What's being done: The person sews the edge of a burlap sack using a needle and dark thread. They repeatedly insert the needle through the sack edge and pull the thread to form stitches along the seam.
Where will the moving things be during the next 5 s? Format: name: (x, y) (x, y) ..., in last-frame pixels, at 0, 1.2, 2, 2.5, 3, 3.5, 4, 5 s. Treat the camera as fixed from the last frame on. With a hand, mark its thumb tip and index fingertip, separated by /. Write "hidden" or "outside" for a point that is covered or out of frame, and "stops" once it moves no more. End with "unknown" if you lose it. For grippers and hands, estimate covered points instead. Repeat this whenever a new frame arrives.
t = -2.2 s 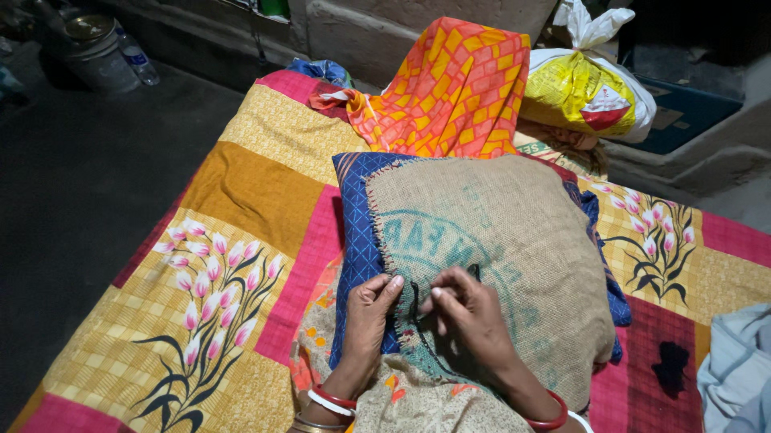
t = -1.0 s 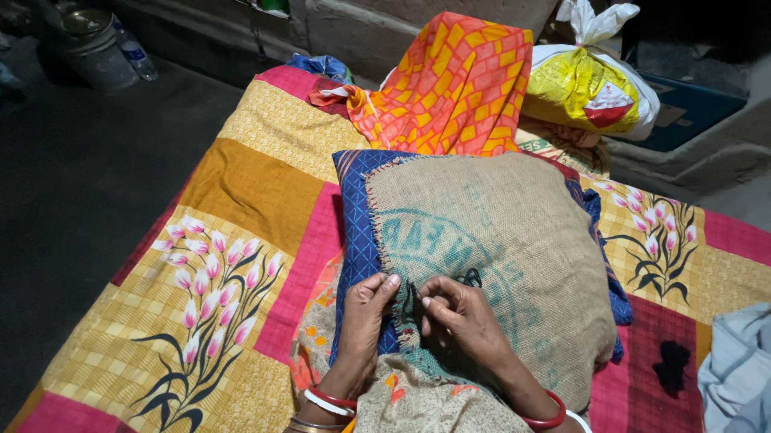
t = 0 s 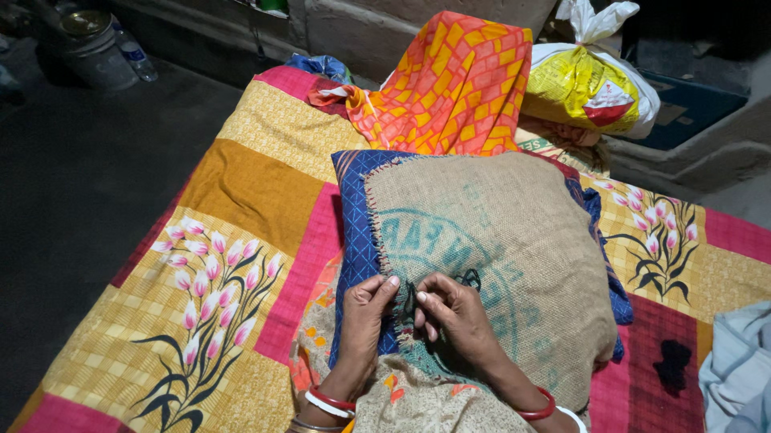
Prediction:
black thread: (467, 279) (411, 303) (424, 286) (445, 268) (468, 265) (455, 270) stops
left hand: (397, 279)/(405, 288) (407, 292)/(408, 285) (410, 293)/(411, 286) (408, 292)/(407, 298) (408, 294)/(409, 296) (409, 293)/(406, 300) stops
right hand: (420, 295)/(416, 298) (412, 283)/(410, 271) (445, 285)/(432, 267) (467, 255)/(466, 252) (423, 291)/(421, 276) (476, 258)/(475, 242) (469, 254)/(467, 248) (464, 258)/(467, 258)

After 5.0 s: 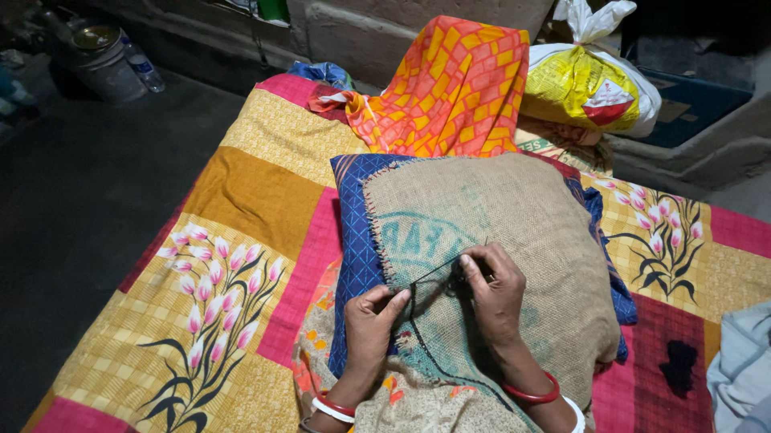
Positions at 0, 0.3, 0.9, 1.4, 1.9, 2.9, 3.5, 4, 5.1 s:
sewing needle: hidden (502, 237) (452, 270) (411, 298) (411, 297) (409, 294) (408, 291) (409, 292) (410, 303)
left hand: (407, 295)/(405, 302) (408, 294)/(406, 302) (398, 280)/(403, 295) stops
right hand: (462, 258)/(465, 258) (479, 252)/(482, 251) (457, 280)/(449, 257) (419, 305)/(414, 308) (417, 303)/(413, 308) (414, 297)/(413, 302) (414, 297)/(411, 301) (414, 296)/(412, 301) (415, 311)/(410, 301)

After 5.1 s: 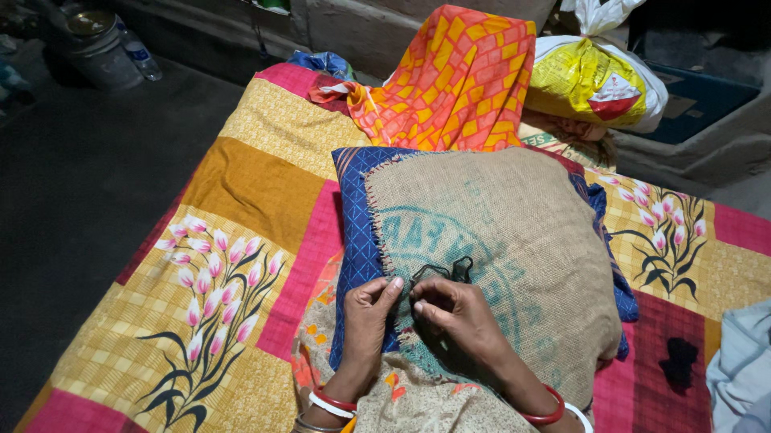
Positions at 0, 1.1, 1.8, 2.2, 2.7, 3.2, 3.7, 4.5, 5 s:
black thread: (457, 269) (456, 270) (466, 264) (465, 264) (464, 265) (459, 264) (462, 262) (439, 284) (408, 295)
left hand: (401, 282)/(409, 287) (401, 284)/(408, 291) (402, 286)/(411, 287) (400, 286)/(408, 287) (401, 285)/(408, 287) (398, 284)/(408, 287) (408, 298)/(407, 284) stops
right hand: (416, 308)/(412, 297) (414, 306)/(418, 293) (420, 286)/(417, 273) (420, 292)/(424, 282) (420, 294)/(424, 284) (413, 304)/(420, 283) (413, 283)/(409, 269) (523, 257)/(540, 237) (422, 286)/(425, 273)

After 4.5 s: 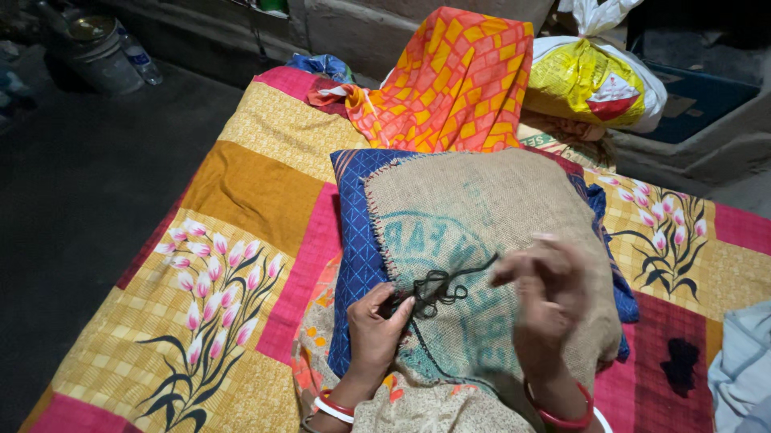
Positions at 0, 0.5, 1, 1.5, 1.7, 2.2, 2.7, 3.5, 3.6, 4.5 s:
black thread: (437, 286) (407, 297) (432, 282) (404, 298) (427, 283) (474, 267) (474, 266) (476, 270) (476, 270) (451, 266)
sewing needle: hidden hidden (524, 231) hidden hidden hidden hidden hidden hidden (482, 248)
right hand: (521, 259)/(537, 239) (421, 288)/(423, 275) (494, 255)/(496, 235) (419, 289)/(423, 280) (441, 273)/(442, 268) (420, 289)/(420, 277) (428, 282)/(428, 265) (421, 290)/(421, 279) (422, 289)/(423, 279) (457, 266)/(461, 260)

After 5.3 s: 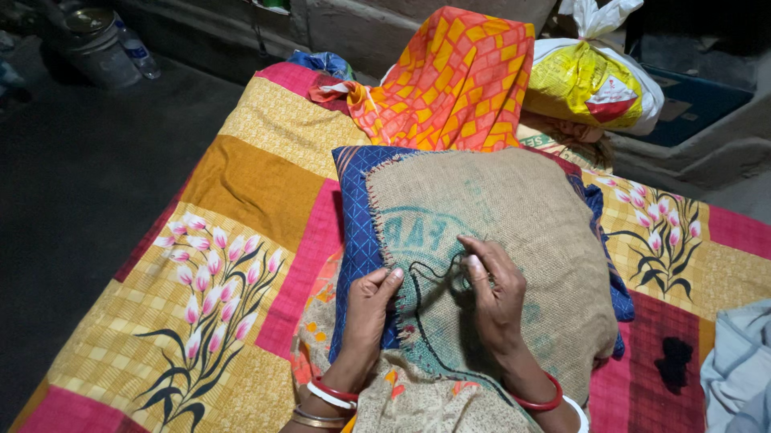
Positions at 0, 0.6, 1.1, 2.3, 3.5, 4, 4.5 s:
black thread: (451, 266) (475, 274) (475, 275) (474, 274) (482, 269) stops
sewing needle: (448, 272) (422, 293) (419, 288) (414, 282) hidden hidden (409, 273)
left hand: (401, 272)/(406, 286) (402, 272)/(407, 286) (401, 275)/(412, 286) (399, 276)/(409, 288) (399, 279)/(409, 287) (400, 279)/(409, 286) (411, 288)/(410, 275)
right hand: (471, 259)/(461, 240) (427, 301)/(421, 302) (425, 296)/(419, 297) (419, 289)/(415, 292) (421, 296)/(422, 285) (420, 300)/(423, 288) (427, 301)/(424, 288)

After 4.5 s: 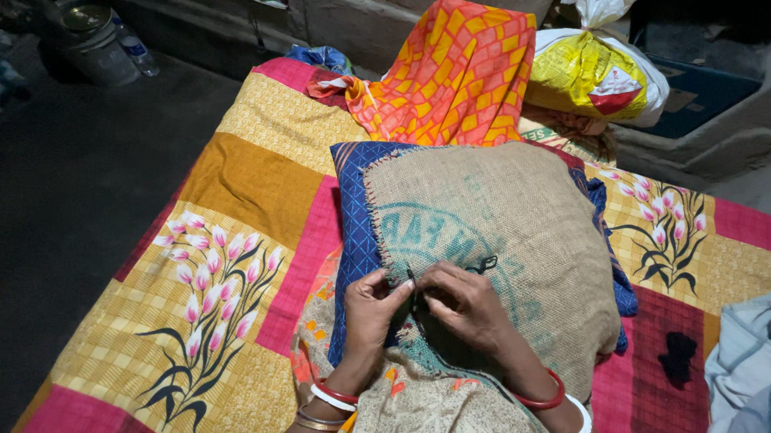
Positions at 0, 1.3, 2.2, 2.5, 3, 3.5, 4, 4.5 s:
black thread: (482, 265) (427, 275) (436, 290) (434, 280) (433, 287) (445, 274) (439, 269) (432, 265)
sewing needle: (410, 269) hidden hidden (418, 257) (411, 265) hidden hidden hidden
left hand: (411, 284)/(411, 271) (417, 289)/(411, 281) (418, 290)/(410, 280) (422, 293)/(412, 287) (407, 274)/(403, 286) (407, 273)/(388, 295) (407, 273)/(394, 293) (406, 276)/(398, 291)
right hand: (428, 297)/(425, 284) (435, 261)/(431, 250) (421, 269)/(422, 267) (420, 251)/(423, 251) (415, 262)/(418, 261) (493, 205)/(491, 203) (511, 235)/(502, 222) (427, 274)/(427, 265)

